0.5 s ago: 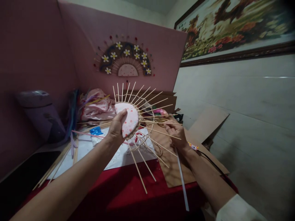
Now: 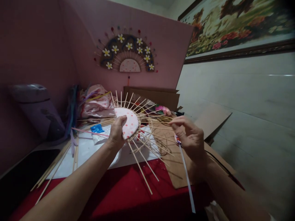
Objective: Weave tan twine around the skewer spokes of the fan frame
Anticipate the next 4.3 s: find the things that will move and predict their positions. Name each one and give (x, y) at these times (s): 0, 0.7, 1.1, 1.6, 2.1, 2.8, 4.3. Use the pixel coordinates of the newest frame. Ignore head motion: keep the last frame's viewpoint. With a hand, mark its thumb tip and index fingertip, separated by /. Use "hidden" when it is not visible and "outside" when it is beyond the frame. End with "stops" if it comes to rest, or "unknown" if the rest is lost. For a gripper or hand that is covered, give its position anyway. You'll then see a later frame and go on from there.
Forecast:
right hand: (174, 126)/(171, 126) (144, 160)/(136, 157) (144, 160)/(137, 158) (138, 157)/(136, 157) (136, 154)/(140, 159) (138, 156)/(138, 159) (137, 158)/(138, 162)

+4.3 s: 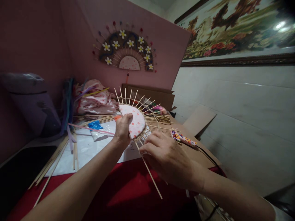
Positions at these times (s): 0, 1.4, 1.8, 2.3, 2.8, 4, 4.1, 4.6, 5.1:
fan frame with skewer spokes and pink dotted base: (134, 122) (134, 120) (133, 118) (133, 119) (132, 118) (121, 117) (121, 118) (117, 113) (121, 112)
left hand: (133, 114)/(133, 116) (133, 112)/(134, 113) (132, 111)/(135, 110) (133, 113)/(138, 113) (130, 112)/(135, 111) (120, 113)/(124, 111) (120, 114)/(125, 112) (116, 108)/(123, 106) (119, 106)/(125, 105)
right hand: (145, 152)/(144, 155) (157, 151)/(150, 148) (184, 144)/(182, 149) (193, 124)/(196, 135) (179, 131)/(181, 134) (170, 127)/(168, 127) (171, 128)/(168, 128) (178, 125)/(178, 131) (160, 126)/(154, 118)

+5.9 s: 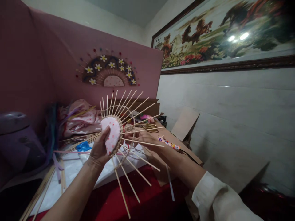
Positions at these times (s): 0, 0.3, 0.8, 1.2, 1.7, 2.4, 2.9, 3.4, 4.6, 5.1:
fan frame with skewer spokes and pink dotted base: (112, 134) (106, 121) (95, 118) (89, 111) (84, 110) (92, 111) (67, 111) (97, 122) (111, 140) (112, 140)
strand of tan twine: hidden hidden hidden hidden (127, 151) (129, 143) (137, 110) hidden (143, 133) (146, 132)
left hand: (110, 129)/(117, 128) (103, 116)/(111, 112) (93, 112)/(99, 108) (85, 103)/(95, 100) (80, 102)/(91, 97) (88, 104)/(98, 100) (63, 102)/(75, 98) (95, 116)/(101, 111) (112, 135)/(118, 134) (112, 136)/(119, 134)
right hand: (127, 139)/(125, 141) (136, 150)/(132, 146) (154, 130)/(153, 132) (148, 122)/(146, 125) (129, 129)/(129, 136) (116, 128)/(112, 131) (149, 108)/(149, 113) unknown

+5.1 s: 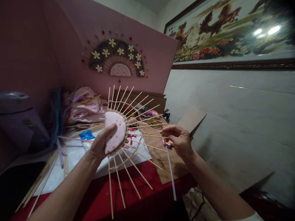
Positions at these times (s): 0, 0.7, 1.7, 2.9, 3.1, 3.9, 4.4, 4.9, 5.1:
fan frame with skewer spokes and pink dotted base: (116, 131) (116, 132) (119, 137) (121, 139) (118, 137) (120, 139) stops
strand of tan twine: (153, 127) (155, 126) (148, 135) (142, 143) (145, 145) (146, 147) (146, 146) (147, 146) (145, 150)
left hand: (117, 127)/(124, 126) (117, 128)/(123, 127) (121, 133)/(127, 133) (120, 129)/(126, 130) (118, 127)/(125, 127) (121, 129)/(127, 128) stops
right hand: (163, 133)/(164, 131) (166, 127)/(165, 128) (150, 132)/(152, 131) (139, 138)/(139, 136) (147, 136)/(147, 137) (150, 138)/(151, 141) (152, 138)/(154, 137) (156, 135)/(153, 136) (165, 135)/(166, 141)

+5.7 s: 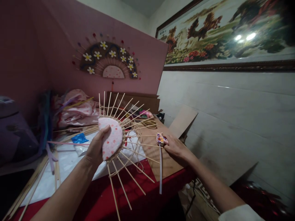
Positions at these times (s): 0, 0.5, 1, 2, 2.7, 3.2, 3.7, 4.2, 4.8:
fan frame with skewer spokes and pink dotted base: (112, 138) (115, 140) stops
colorful patterned hot glue gun: (162, 140) (182, 130) (155, 134) (153, 136) (154, 136) (154, 135) (154, 136) (154, 136) (161, 128)
left hand: (112, 129)/(117, 128) (115, 131)/(120, 130) (119, 134)/(124, 135) (119, 132)/(125, 133) stops
right hand: (166, 144)/(162, 135) (177, 137)/(177, 143) (156, 143)/(168, 151) (155, 144)/(168, 149) (156, 144)/(169, 150) (156, 145)/(170, 150) (157, 144)/(169, 150) (156, 144)/(169, 150) (167, 135)/(168, 140)

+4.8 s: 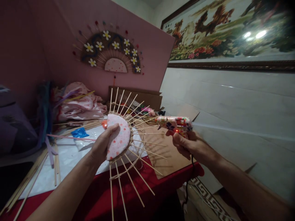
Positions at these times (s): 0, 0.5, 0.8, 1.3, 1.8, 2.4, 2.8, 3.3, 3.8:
fan frame with skewer spokes and pink dotted base: (119, 136) (110, 131) (111, 132) (115, 134) (116, 136) (116, 137) stops
colorful patterned hot glue gun: (175, 124) (172, 134) (168, 135) (172, 140) stops
strand of tan twine: (142, 149) (135, 147) (135, 146) (139, 146) (143, 145) (152, 140) (151, 140) (148, 142) (149, 142)
left hand: (120, 127)/(125, 127) (109, 122)/(115, 121) (110, 122)/(116, 121) (115, 125)/(121, 125) (117, 126)/(125, 126) (118, 128)/(125, 127) (119, 128)/(126, 128) stops
right hand: (173, 133)/(172, 138) (173, 136)/(171, 131) (169, 138)/(167, 133) (173, 125)/(173, 127) (152, 137)/(145, 124) (156, 137)/(152, 134) (155, 136)/(156, 137) (151, 138)/(155, 136) (152, 137)/(155, 135)

